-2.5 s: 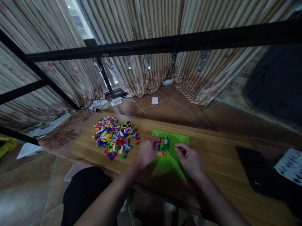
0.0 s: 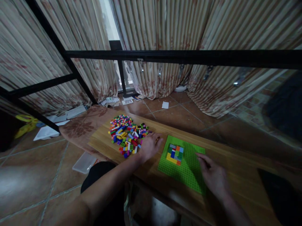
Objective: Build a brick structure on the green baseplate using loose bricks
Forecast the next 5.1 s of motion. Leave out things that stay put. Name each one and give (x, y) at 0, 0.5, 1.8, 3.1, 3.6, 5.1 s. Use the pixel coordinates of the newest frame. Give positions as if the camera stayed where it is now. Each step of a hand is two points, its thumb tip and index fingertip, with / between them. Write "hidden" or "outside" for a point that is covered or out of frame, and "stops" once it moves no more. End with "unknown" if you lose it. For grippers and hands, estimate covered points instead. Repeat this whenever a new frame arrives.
long light blue brick: (142, 147) (142, 147) (166, 159) (142, 148) stops
left hand: (161, 138)/(161, 137) (137, 118)/(140, 117) (163, 158)/(167, 162) (135, 124)/(138, 121) (113, 115)/(114, 113) (158, 145)/(161, 148)
right hand: (200, 160)/(196, 156) (147, 153)/(145, 150) (168, 162)/(168, 161) (146, 151)/(149, 147) (146, 141)/(145, 138) (186, 143)/(185, 140)

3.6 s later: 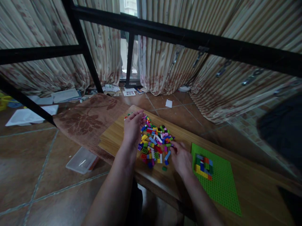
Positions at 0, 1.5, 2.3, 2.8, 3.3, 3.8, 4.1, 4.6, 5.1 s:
small lime green brick: hidden (222, 153) (213, 176) (215, 178) (218, 173) (211, 174) (211, 174) (208, 174) (211, 175)
left hand: (145, 115)/(144, 112) (193, 157)/(195, 160) (195, 167)/(197, 169) (194, 166)/(196, 167) (194, 166)/(195, 167) (193, 166)/(194, 167) stops
right hand: (173, 148)/(169, 143) (225, 157)/(220, 153) (218, 178)/(212, 174) (219, 178)/(215, 172) (219, 177)/(218, 173) (213, 176)/(213, 174) (213, 175)/(213, 179) (211, 174)/(213, 180) (217, 174)/(213, 177)

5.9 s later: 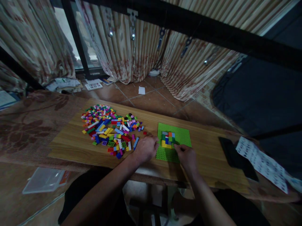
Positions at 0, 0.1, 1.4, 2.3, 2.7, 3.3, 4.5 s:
left hand: (157, 144)/(158, 145) (157, 143)/(157, 144) (76, 105)/(79, 103) (72, 106)/(75, 104) (74, 105)/(77, 104) (60, 106)/(62, 104) (98, 107)/(101, 110)
right hand: (175, 143)/(174, 150) (175, 143)/(174, 150) (126, 148)/(124, 145) (121, 138)/(119, 138) (127, 137)/(125, 136) (115, 134)/(109, 132) (138, 127)/(138, 125)

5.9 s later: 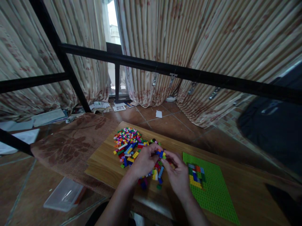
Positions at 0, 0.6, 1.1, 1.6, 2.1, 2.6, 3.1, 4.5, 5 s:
blue brick with lime piece: (161, 154) (163, 168) hidden hidden hidden hidden (165, 172) hidden hidden
small orange brick: hidden hidden (169, 168) (166, 167) (166, 161) hidden hidden (166, 181) (166, 181)
blue and purple brick cluster: hidden hidden hidden hidden hidden hidden hidden (153, 148) (159, 155)
left hand: (159, 159)/(165, 154) (158, 163)/(161, 163) (170, 166)/(167, 167) (169, 162)/(164, 163) (164, 157)/(162, 160) (153, 157)/(157, 158) (141, 143)/(143, 146) (156, 154)/(157, 153) (164, 163)/(162, 163)
right hand: (163, 160)/(163, 152) (164, 171)/(162, 169) (165, 171)/(164, 164) (163, 169)/(163, 164) (166, 164)/(165, 161) (168, 168)/(166, 162) (165, 177)/(168, 168) (160, 157)/(162, 146) (162, 159)/(159, 155)

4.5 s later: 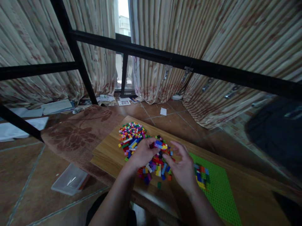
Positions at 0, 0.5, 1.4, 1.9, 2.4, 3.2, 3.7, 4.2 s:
blue and purple brick cluster: (159, 144) (164, 151) (164, 156) (167, 160) (179, 159) hidden hidden (177, 155)
long red brick: hidden hidden hidden hidden (171, 158) (168, 154) (170, 153) (169, 149)
left hand: (162, 151)/(163, 150) (170, 160)/(168, 160) (166, 164)/(164, 164) (169, 167)/(167, 166) (180, 162)/(175, 163) (170, 159)/(174, 158) (171, 157)/(174, 158) (172, 155)/(172, 153)
right hand: (165, 153)/(168, 143) (168, 156)/(165, 152) (169, 159)/(167, 158) (170, 159)/(167, 158) (180, 155)/(177, 156) (171, 153)/(169, 152) (175, 151)/(172, 153) (181, 153)/(177, 153)

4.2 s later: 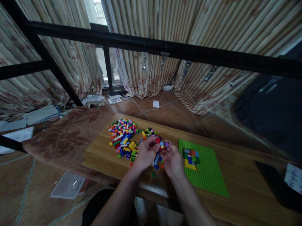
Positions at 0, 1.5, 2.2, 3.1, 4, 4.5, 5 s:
long red brick: (158, 141) (154, 148) (163, 154) (191, 164) (192, 158) (192, 167) (192, 174)
left hand: (161, 145)/(162, 143) (154, 142)/(156, 142) (163, 150)/(163, 147) (190, 160)/(189, 162) (187, 158)/(189, 158) (190, 160)/(191, 159) (192, 170)/(193, 162)
right hand: (169, 142)/(166, 143) (161, 145)/(159, 143) (166, 158)/(165, 152) (195, 168)/(191, 164) (199, 163)/(194, 159) (195, 172)/(190, 167) (192, 180)/(192, 166)

